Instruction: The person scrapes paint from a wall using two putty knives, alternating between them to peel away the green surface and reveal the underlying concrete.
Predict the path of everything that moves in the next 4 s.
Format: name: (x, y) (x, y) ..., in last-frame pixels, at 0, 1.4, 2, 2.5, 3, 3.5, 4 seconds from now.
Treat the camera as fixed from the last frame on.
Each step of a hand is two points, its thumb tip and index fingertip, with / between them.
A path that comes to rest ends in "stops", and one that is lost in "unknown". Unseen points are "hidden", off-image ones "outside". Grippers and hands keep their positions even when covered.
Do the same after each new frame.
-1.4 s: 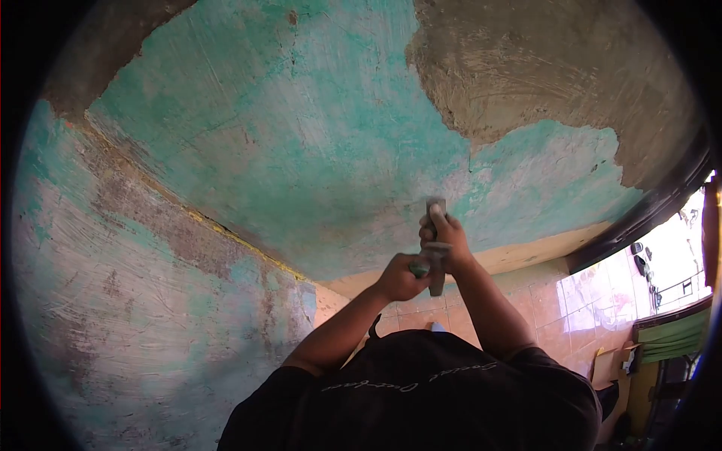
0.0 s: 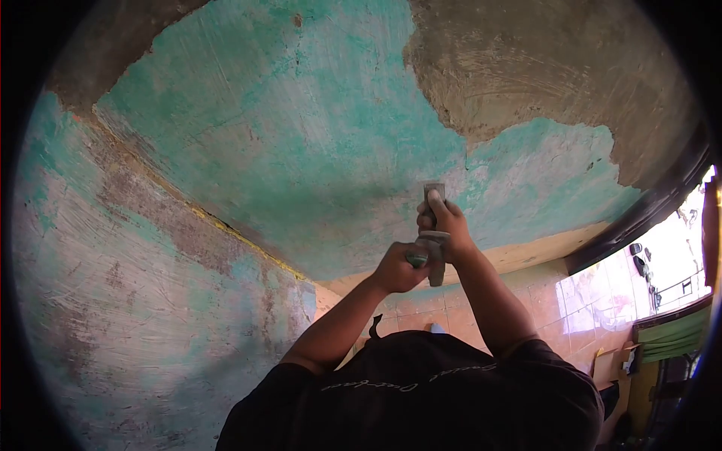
putty knife wrapped with black strap: (435, 231) (433, 270) (434, 260) (433, 256) (434, 257) (437, 262) (437, 266)
green-handled putty knife: (416, 259) (417, 290) (415, 283) (415, 277) (417, 278) (420, 282) (420, 285)
left hand: (435, 266)/(429, 264) (431, 301)/(428, 292) (429, 291)/(428, 284) (430, 286)/(427, 278) (433, 285)/(427, 280) (436, 287)/(431, 280) (435, 295)/(432, 287)
right hand: (434, 191)/(423, 208) (432, 233)/(422, 248) (433, 224)/(422, 239) (432, 218)/(420, 233) (433, 221)/(423, 235) (436, 224)/(426, 238) (436, 228)/(426, 242)

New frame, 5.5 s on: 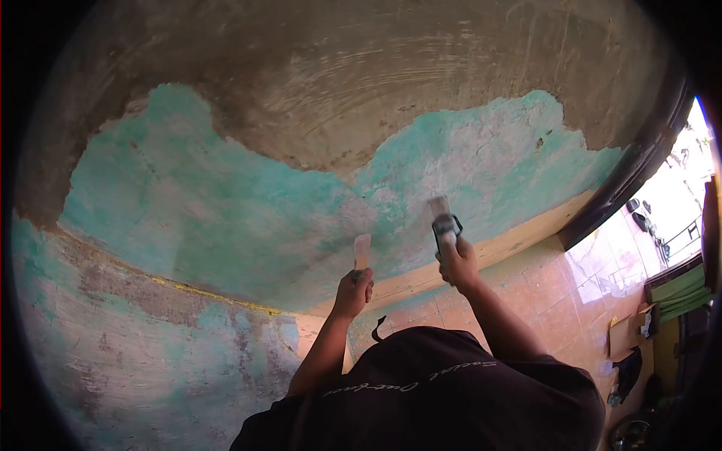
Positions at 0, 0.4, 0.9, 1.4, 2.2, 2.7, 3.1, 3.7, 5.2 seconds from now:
putty knife wrapped with black strap: (444, 227) (432, 240) (428, 239) (423, 240) (428, 223) (427, 213) (426, 215) (457, 194) (463, 165)
green-handled putty knife: (361, 263) (373, 250) (378, 248) (379, 245) (379, 244) (379, 244) (377, 245) (387, 165) (452, 30)
left hand: (369, 271)/(371, 282) (376, 257)/(382, 268) (382, 256)/(385, 265) (384, 254)/(385, 260) (384, 252)/(387, 256) (383, 251)/(389, 252) (380, 258)/(382, 247) (366, 172)/(372, 139) (439, 43)/outside
right hand: (444, 236)/(444, 247) (432, 248)/(430, 259) (429, 247)/(430, 260) (423, 247)/(427, 256) (425, 234)/(425, 247) (425, 222)/(426, 236) (426, 226)/(424, 238) (459, 210)/(457, 220) (471, 182)/(467, 186)

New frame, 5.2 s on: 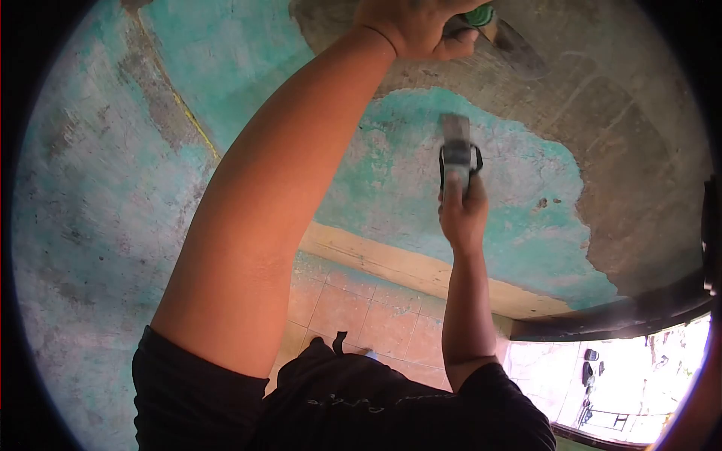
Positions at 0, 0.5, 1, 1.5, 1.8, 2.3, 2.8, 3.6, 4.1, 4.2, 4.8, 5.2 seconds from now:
putty knife wrapped with black strap: (456, 157) (463, 162) (460, 139) (472, 148) (473, 148) (448, 142) (444, 137) (445, 115) (437, 147) (427, 173) (467, 148) (467, 147)
right hand: (452, 173)/(449, 177) (461, 178)/(458, 183) (462, 162)/(457, 169) (474, 165)/(473, 172) (471, 164)/(469, 172) (439, 159)/(435, 164) (437, 156)/(435, 161) (438, 132)/(436, 142) (428, 163)/(427, 168) (422, 184)/(420, 187) (457, 158)/(453, 166) (456, 159)/(451, 166)

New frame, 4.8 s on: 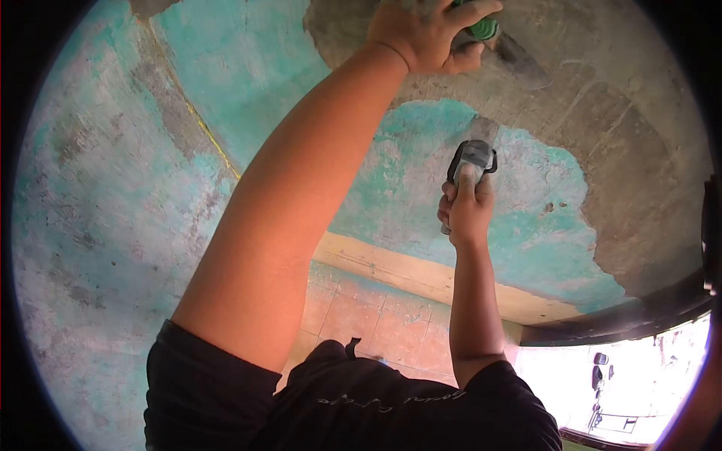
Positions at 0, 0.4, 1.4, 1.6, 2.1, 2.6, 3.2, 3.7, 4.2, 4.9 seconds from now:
putty knife wrapped with black strap: (475, 157) (475, 156) (467, 164) (470, 161) (474, 173) (456, 144) (453, 165) (448, 140) (445, 166) (438, 169)
left hand: (481, 42)/(497, 3) (481, 42)/(497, 4) (481, 37)/outside (482, 40)/(495, 1) (484, 41)/(498, 1) (475, 42)/(493, 3) (465, 39)/outside stops
right hand: (466, 166)/(462, 174) (466, 168)/(460, 174) (459, 175)/(454, 181) (465, 173)/(460, 181) (472, 184)/(469, 193) (451, 159)/(448, 169) (446, 177)/(445, 187) (440, 154)/(440, 168) (439, 177)/(437, 190) (430, 178)/(429, 190)

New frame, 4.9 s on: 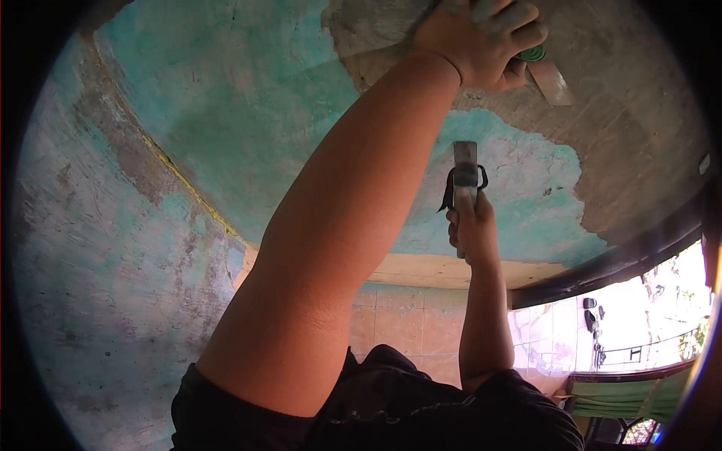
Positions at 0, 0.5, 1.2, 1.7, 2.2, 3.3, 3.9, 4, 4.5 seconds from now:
putty knife wrapped with black strap: (466, 178) (465, 151) (468, 155) (467, 151) (470, 168) (454, 198) (444, 192) (443, 197) (454, 211)
right hand: (461, 188)/(458, 199) (460, 166)/(456, 177) (461, 170)/(461, 182) (461, 167)/(459, 178) (465, 178)/(462, 189) (465, 210)/(442, 211) (444, 207)/(437, 198) (437, 214)/(434, 203) (458, 222)/(441, 220)

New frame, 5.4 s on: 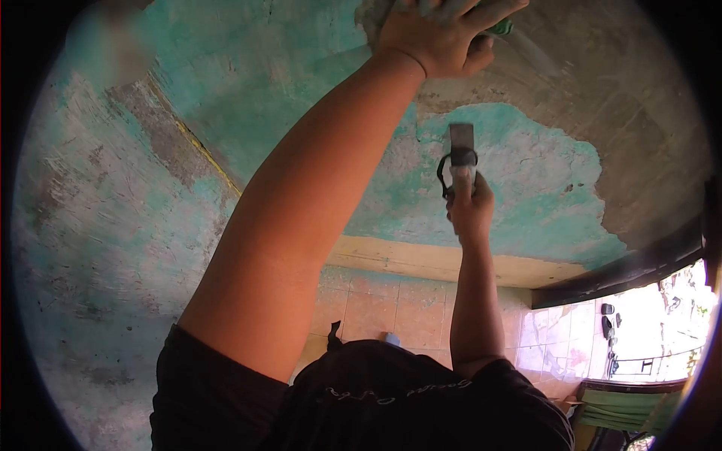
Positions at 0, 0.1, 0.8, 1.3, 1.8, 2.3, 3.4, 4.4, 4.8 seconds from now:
putty knife wrapped with black strap: (463, 160) (462, 151) (460, 152) (469, 168) (470, 146) (478, 167) (474, 167) (477, 160) (486, 164)
green-handled putty knife: (508, 32) (508, 32) (525, 56) (525, 54) (515, 43) (504, 34) stops
left hand: (483, 32)/outside (483, 33)/outside (479, 34)/outside (479, 35)/(506, 4) (480, 36)/(497, 15) (477, 39)/(492, 16) (473, 34)/(483, 10) (479, 40)/(489, 12) (474, 32)/(485, 5)
right hand: (462, 169)/(454, 181) (461, 160)/(452, 176) (460, 163)/(454, 178) (466, 174)/(461, 191) (469, 157)/(463, 171) (478, 174)/(470, 188) (474, 170)/(467, 185) (476, 167)/(467, 180) (485, 168)/(474, 179)

